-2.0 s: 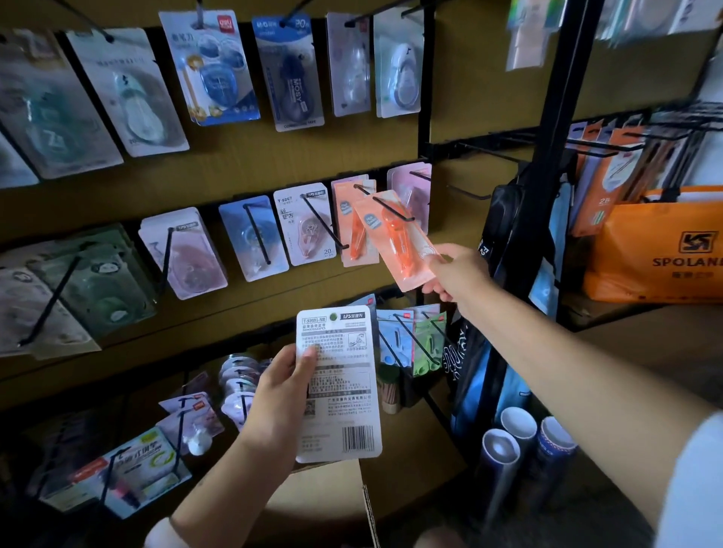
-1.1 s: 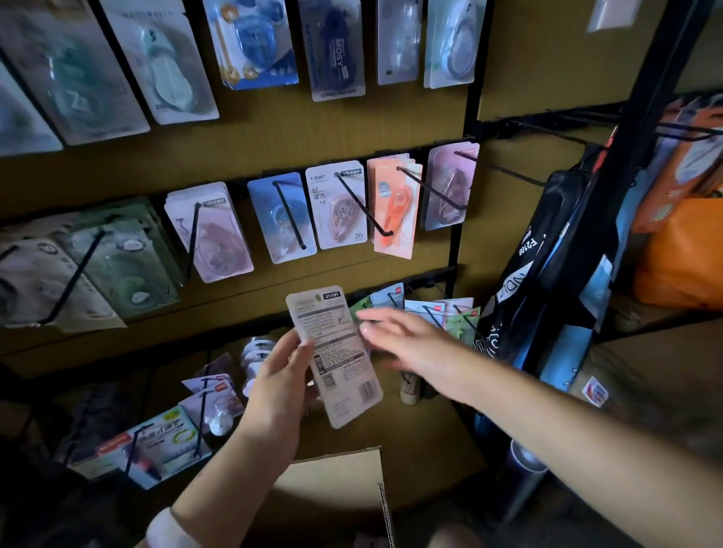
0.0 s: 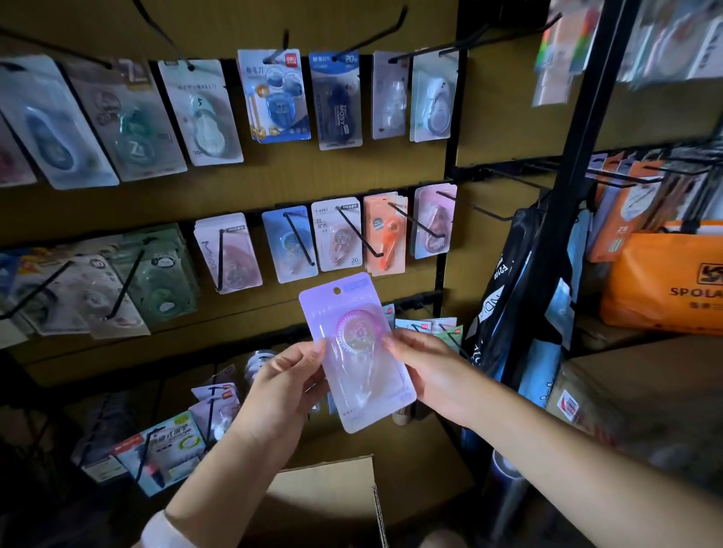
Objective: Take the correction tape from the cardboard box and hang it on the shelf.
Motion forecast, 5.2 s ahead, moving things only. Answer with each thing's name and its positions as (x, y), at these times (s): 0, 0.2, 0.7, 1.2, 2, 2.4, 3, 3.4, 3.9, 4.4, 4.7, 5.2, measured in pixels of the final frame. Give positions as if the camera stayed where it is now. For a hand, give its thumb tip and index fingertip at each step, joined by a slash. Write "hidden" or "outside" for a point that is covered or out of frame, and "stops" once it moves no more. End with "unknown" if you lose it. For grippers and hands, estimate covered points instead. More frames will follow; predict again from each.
purple correction tape pack: (357, 351) (346, 351) (331, 325) (334, 305) (307, 248) (299, 247) stops
left hand: (325, 343)/(344, 350) (310, 339)/(330, 346) (232, 359)/(237, 355) (223, 364)/(226, 355) (236, 342)/(235, 301) (246, 411)/(244, 373) outside outside outside outside outside outside/(311, 534)
right hand: (378, 340)/(363, 342) (362, 342)/(356, 351) (346, 319)/(348, 335) (345, 299)/(361, 317) (310, 243)/(316, 260) (312, 392)/(297, 398) outside outside outside outside outside outside

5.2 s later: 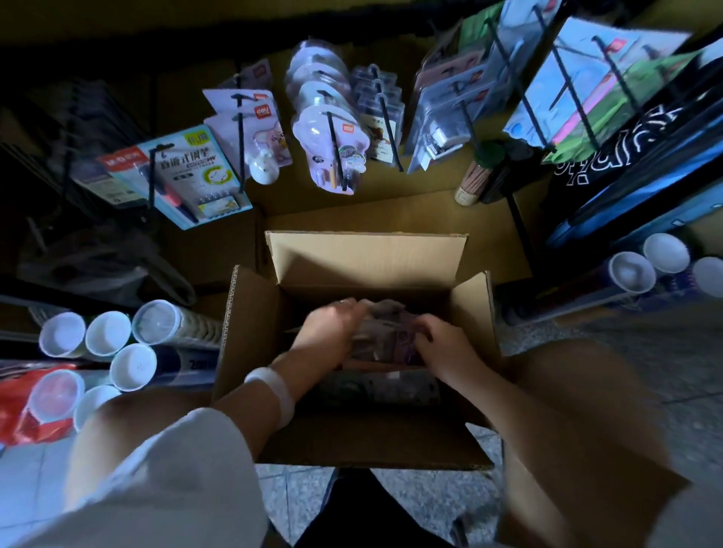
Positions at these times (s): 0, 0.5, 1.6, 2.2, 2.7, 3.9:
white pack of yellow correction tape: hidden (347, 299) outside outside outside outside
white pack of blue correction tape: hidden (306, 362) hidden hidden hidden outside
white pack of yellow correction tape: hidden (298, 221) outside (371, 86) (429, 53) (435, 113)
left hand: (369, 333)/(375, 301) (298, 271)/(306, 258) unknown
right hand: (416, 329)/(406, 324) (376, 283)/(379, 299) outside outside outside outside

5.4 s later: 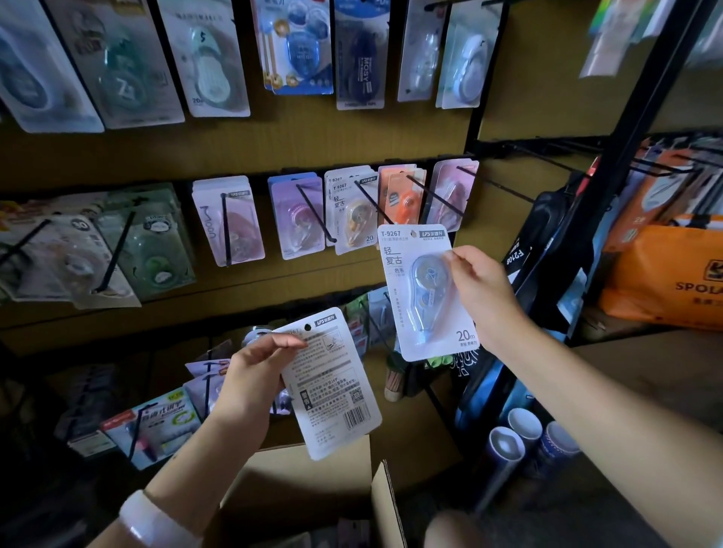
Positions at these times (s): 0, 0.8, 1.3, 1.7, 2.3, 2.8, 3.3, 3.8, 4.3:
white pack of blue correction tape: (427, 292) (358, 230) (352, 215) stops
white pack of yellow correction tape: (328, 382) (318, 373) (299, 370) (298, 343) (335, 322) (353, 322) (420, 291) (416, 288) (421, 291)
left hand: (294, 345)/(305, 351) (278, 331)/(289, 336) (255, 327)/(268, 332) (258, 340)/(263, 307) (253, 343)/(250, 320) (305, 349)/(330, 354) (310, 355)/(328, 353) (298, 361)/(316, 354) (293, 371)/(309, 361)
right hand: (448, 251)/(437, 259) (381, 207)/(389, 227) (390, 232)/(385, 232) (303, 363)/(290, 323) (350, 325)/(344, 325) (376, 327)/(371, 331) (450, 289)/(441, 294) (447, 284)/(453, 315) (447, 284)/(433, 291)

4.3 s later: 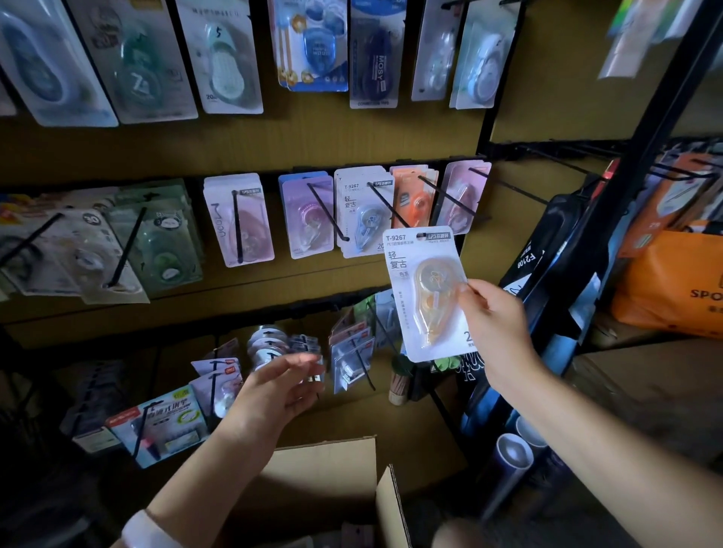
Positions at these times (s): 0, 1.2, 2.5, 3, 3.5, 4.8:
white pack of yellow correction tape: (430, 293) (374, 226) stops
small white correction tape pack with red logo: hidden outside outside outside (321, 524) (206, 425)
teal correction tape pack: hidden hidden outside outside (270, 448) (234, 468)
left hand: (302, 370)/(318, 361) (276, 366)/(285, 359) outside outside (249, 482)/(265, 475) (212, 417)/(241, 413)
right hand: (460, 285)/(445, 293) (379, 328)/(373, 329) outside outside (325, 509)/(316, 496) (282, 400)/(285, 378)

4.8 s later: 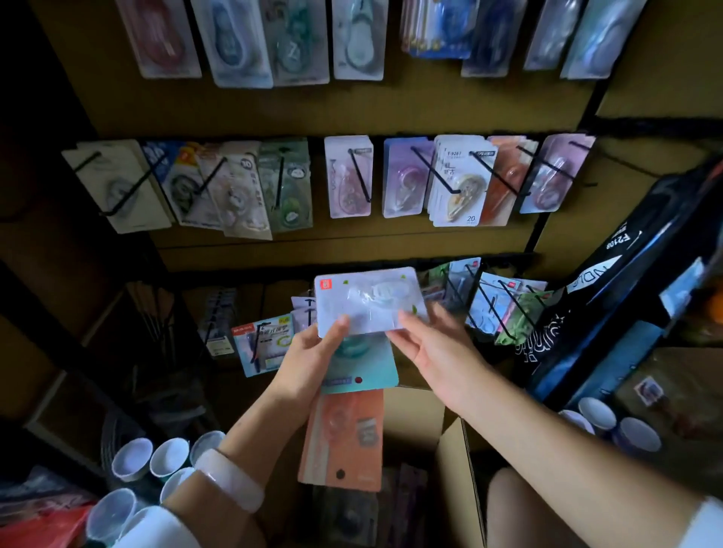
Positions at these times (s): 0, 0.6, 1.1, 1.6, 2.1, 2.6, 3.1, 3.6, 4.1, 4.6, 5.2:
small white correction tape pack with red logo: (371, 301) (457, 175) (676, 15) outside (615, 18) (562, 20) stops
teal correction tape pack: (359, 356) (384, 209) outside (519, 56) (537, 55) (512, 30) (520, 30) (460, 52) (471, 89) (451, 192) (399, 233)
orange correction tape pack: (343, 435) (323, 282) (452, 137) (496, 168) (510, 162) (499, 130) (525, 138) (461, 170) (318, 176) (279, 226) (292, 239)
left hand: (348, 314)/(363, 319) (402, 157)/(411, 181) outside (512, 67)/(544, 51) (528, 71)/(557, 54) (507, 48)/(526, 35) (523, 24)/outside (444, 99)/outside (294, 120)/(315, 102) (250, 173)/(272, 162) (266, 185)/(288, 179)
right hand: (395, 315)/(397, 300) (479, 204)/(482, 213) (701, 53)/(670, 55) outside (640, 29)/(625, 50) (588, 55)/(583, 69) (530, 54)/(540, 60) (473, 83)/(478, 83) (496, 102)/(486, 104) (477, 211)/(470, 208) (427, 242)/(423, 241)

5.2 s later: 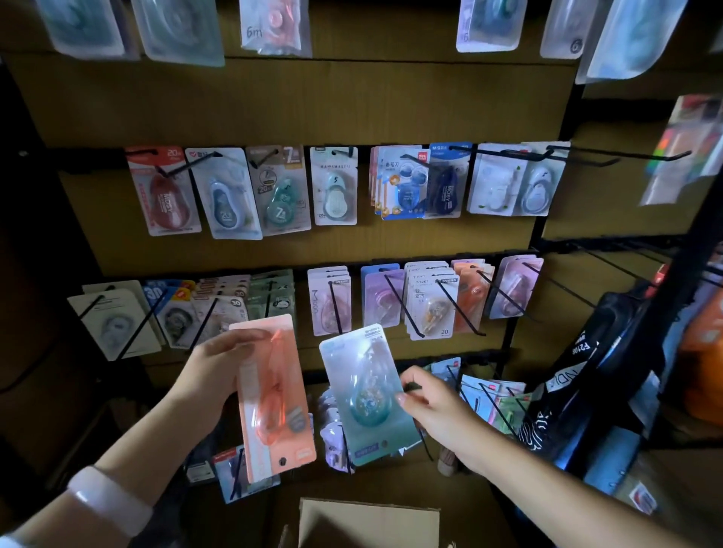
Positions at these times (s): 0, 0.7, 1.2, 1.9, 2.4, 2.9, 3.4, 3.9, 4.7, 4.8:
teal correction tape pack: (368, 393) (356, 400) (357, 444) (404, 376) (435, 389) (396, 327) (387, 303) stops
orange correction tape pack: (272, 397) (265, 417) (262, 515) (346, 459) (366, 453) (356, 429) (345, 408) (352, 431) (441, 403) (467, 401)
left hand: (250, 346)/(269, 342) (243, 366)/(265, 363) (328, 408)/(336, 419) (332, 397)/(351, 403) (350, 392)/(370, 397) (335, 384)/(357, 381) (324, 371)/(349, 365) (305, 388)/(315, 377) (423, 401)/(442, 404) (453, 403)/(470, 407)
right hand: (396, 391)/(392, 394) (381, 402)/(375, 404) (336, 373)/(341, 379) (427, 367)/(421, 377) (457, 376)/(456, 391) (416, 324)/(415, 340) (412, 330)/(409, 331) (384, 429)/(372, 434) (463, 400)/(451, 407) (486, 394)/(472, 395)

